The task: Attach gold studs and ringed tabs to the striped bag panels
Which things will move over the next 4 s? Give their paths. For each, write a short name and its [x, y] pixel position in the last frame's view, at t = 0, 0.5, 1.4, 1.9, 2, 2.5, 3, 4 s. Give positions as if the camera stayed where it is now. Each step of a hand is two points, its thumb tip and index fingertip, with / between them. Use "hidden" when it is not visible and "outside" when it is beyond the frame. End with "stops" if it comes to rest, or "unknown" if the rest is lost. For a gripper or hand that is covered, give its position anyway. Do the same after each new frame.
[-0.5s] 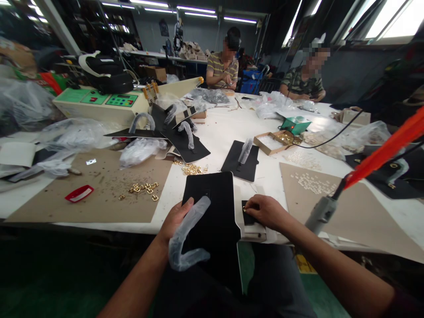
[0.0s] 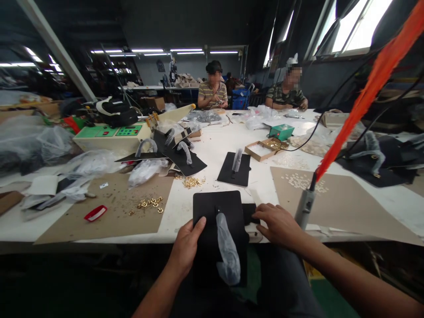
black and beige striped bag panel with wrapped handle: [220, 240] [245, 267] [257, 269] [254, 257] [254, 254] [254, 251] [248, 248] [249, 237]
right hand: [259, 225]/[254, 220] [238, 265]/[236, 249] [255, 232]/[253, 235] [247, 209]/[250, 213] [247, 207]/[249, 210] [247, 206]/[249, 210] [248, 221]/[249, 230] [248, 206]/[248, 211]

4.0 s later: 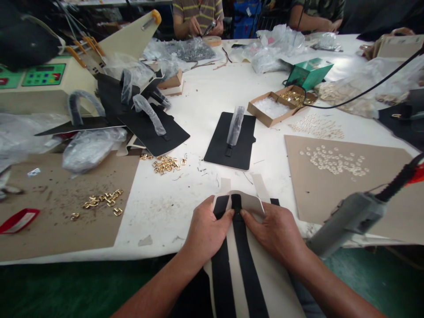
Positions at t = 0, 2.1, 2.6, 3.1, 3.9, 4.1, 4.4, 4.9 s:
black and beige striped bag panel with wrapped handle: [245, 269] [244, 212] [243, 218] [249, 287] [247, 290] [251, 291] stops
gray electric screwdriver with orange strap: [346, 225] [346, 225] [346, 225] [346, 225] [346, 225] [346, 225] [362, 241] [375, 231]
left hand: [231, 209]/[234, 202] [243, 235]/[235, 214] [243, 237]/[236, 215] [237, 227]/[237, 216] stops

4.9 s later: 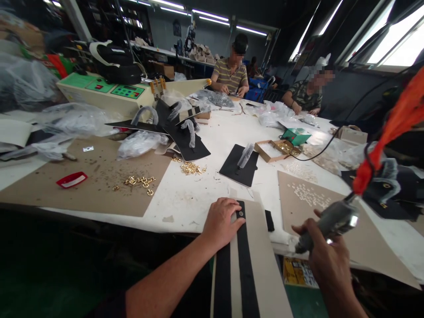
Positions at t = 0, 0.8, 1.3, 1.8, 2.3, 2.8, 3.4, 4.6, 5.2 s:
black and beige striped bag panel with wrapped handle: [246, 267] [245, 260] [246, 260] [245, 261] [245, 258] [245, 259] [251, 265] [201, 252] [191, 240]
gray electric screwdriver with orange strap: [328, 226] [273, 178] [267, 180] [260, 181] [264, 184] [259, 182] [354, 245] hidden hidden
left hand: [243, 220]/[243, 210] [245, 220]/[244, 209] [245, 220]/[244, 210] [245, 219]/[244, 209] [246, 216]/[245, 209] [243, 216]/[244, 209] [240, 222]/[244, 213] [161, 263]/[172, 254] unknown
right hand: [305, 217]/[304, 221] [258, 185]/[261, 184] [253, 185]/[255, 185] [243, 196]/[246, 193] [240, 193]/[246, 200] [237, 193]/[243, 199] [341, 233]/[337, 243] [218, 220]/[220, 213] [143, 196]/[145, 197]

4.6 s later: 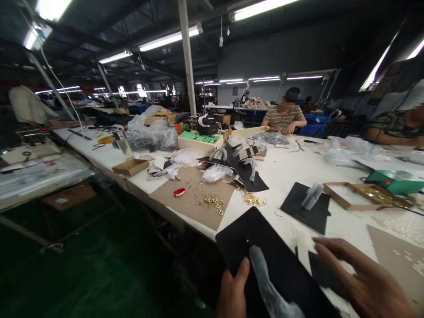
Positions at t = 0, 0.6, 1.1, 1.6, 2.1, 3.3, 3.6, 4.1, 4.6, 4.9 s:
black and beige striped bag panel with wrapped handle: [275, 274] [263, 258] [255, 248] [270, 240] [273, 241] [291, 270] outside outside [328, 315] [328, 315]
gold ring fitting: hidden hidden [282, 287] [290, 273] [292, 274] hidden hidden hidden hidden hidden
gold ring fitting: hidden hidden hidden [312, 251] [312, 255] [323, 255] [323, 255] [323, 255] hidden hidden
right hand: [296, 241]/[295, 239] [221, 209]/[222, 210] [309, 234]/[309, 235] [318, 255]/[318, 256] [319, 257]/[313, 257] [341, 271]/[333, 250] outside/[338, 308] [346, 300]/[330, 300] [330, 260]/[326, 263] [328, 260]/[330, 268]

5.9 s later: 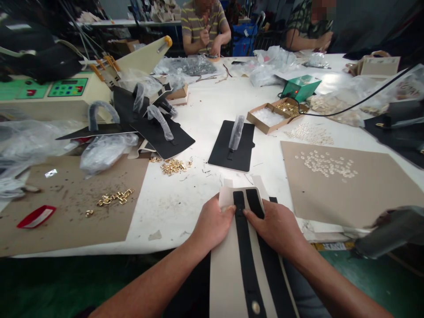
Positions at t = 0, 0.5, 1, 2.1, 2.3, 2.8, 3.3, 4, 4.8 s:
black and beige striped bag panel with wrapped handle: [249, 263] [248, 256] [248, 228] [242, 265] [247, 269] [246, 273] [249, 270] [245, 268] [243, 269]
gray electric screwdriver with orange strap: [394, 235] [394, 235] [394, 235] [394, 235] [394, 235] [394, 235] [394, 235] [389, 229] [273, 177]
left hand: [234, 205]/[237, 199] [237, 210]/[242, 198] [236, 208]/[234, 195] [239, 218]/[238, 204] [239, 219]/[238, 206] [241, 219]/[239, 207] [240, 218]/[238, 205] [240, 219]/[239, 208] [242, 222]/[241, 208]
right hand: [246, 209]/[252, 214] [246, 208]/[248, 206] [317, 179]/[315, 173] [270, 194]/[270, 200] [239, 209]/[238, 213] [238, 209]/[237, 213] [266, 211]/[265, 207] [362, 221]/[350, 218] [237, 189]/[244, 198]

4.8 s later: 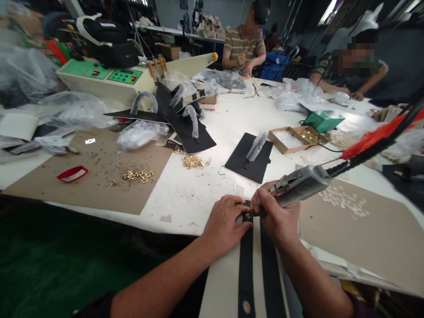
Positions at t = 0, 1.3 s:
black and beige striped bag panel with wrapped handle: [245, 269] [248, 279]
gray electric screwdriver with orange strap: [295, 188] [272, 194]
right hand: [259, 190]/[262, 201] [245, 197]/[251, 203]

